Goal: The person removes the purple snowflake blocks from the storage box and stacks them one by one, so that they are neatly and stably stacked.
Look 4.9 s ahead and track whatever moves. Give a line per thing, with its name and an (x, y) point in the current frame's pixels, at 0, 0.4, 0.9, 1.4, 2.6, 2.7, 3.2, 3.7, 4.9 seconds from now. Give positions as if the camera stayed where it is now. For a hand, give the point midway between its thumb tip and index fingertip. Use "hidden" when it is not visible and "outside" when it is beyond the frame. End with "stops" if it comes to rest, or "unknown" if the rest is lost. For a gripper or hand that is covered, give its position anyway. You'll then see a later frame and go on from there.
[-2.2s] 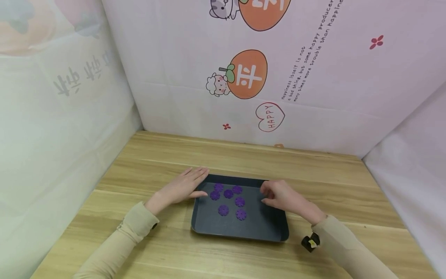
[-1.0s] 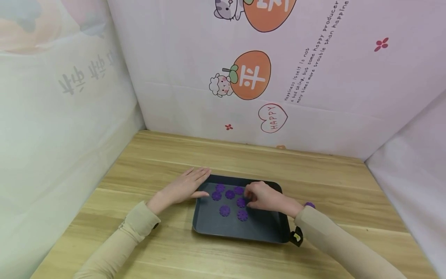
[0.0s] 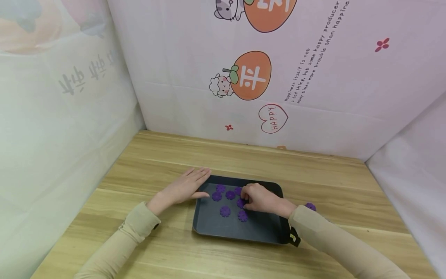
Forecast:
purple snowflake block: (242, 203) (242, 204) (242, 204) (242, 204) (254, 197) (257, 194) (269, 190) (288, 192) (309, 203)
right hand: (248, 203) (248, 203) (248, 203) (248, 204) (259, 197) (262, 196) (275, 192) (294, 194) (315, 206)

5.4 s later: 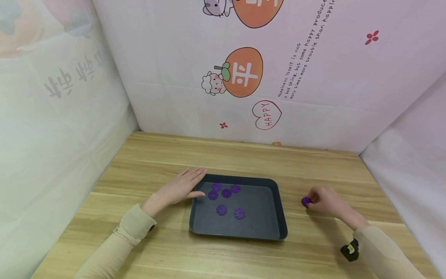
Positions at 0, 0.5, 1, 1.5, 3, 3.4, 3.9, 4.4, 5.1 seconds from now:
right hand: (312, 204) (312, 204) (312, 203) (312, 203) (313, 196) (306, 192) (294, 191) (284, 193) (271, 198)

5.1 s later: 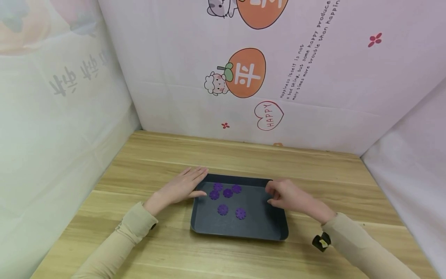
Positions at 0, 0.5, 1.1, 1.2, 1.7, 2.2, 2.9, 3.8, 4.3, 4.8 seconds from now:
purple snowflake block: (240, 213) (240, 213) (240, 213) (240, 213) (240, 213) (240, 213) (240, 213) (246, 210) (253, 207) (262, 203)
right hand: (273, 198) (262, 204) (251, 209) (249, 210) (247, 213) (246, 214) (246, 213) (253, 210) (261, 207) (269, 204)

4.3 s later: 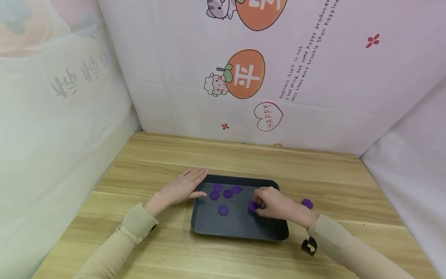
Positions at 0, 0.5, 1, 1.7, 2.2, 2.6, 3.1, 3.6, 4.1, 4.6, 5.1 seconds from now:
purple snowflake block: (253, 207) (262, 203) (274, 199) (288, 197) (297, 197) (302, 197) (306, 200) stops
right hand: (261, 207) (269, 204) (281, 200) (295, 199) (302, 199) (307, 199) (311, 202) stops

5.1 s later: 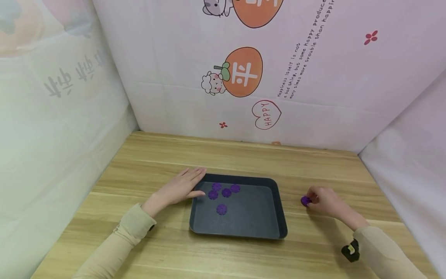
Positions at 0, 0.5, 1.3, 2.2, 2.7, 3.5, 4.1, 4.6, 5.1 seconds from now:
right hand: (312, 203) (312, 202) (312, 202) (307, 196) (296, 193) (277, 192) (265, 191) (256, 191) (247, 191)

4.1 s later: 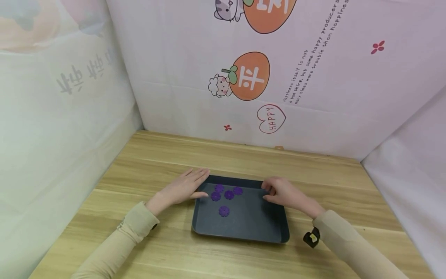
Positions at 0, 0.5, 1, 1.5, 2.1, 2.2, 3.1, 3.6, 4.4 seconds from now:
right hand: (268, 194) (259, 194) (250, 193) (247, 193) stops

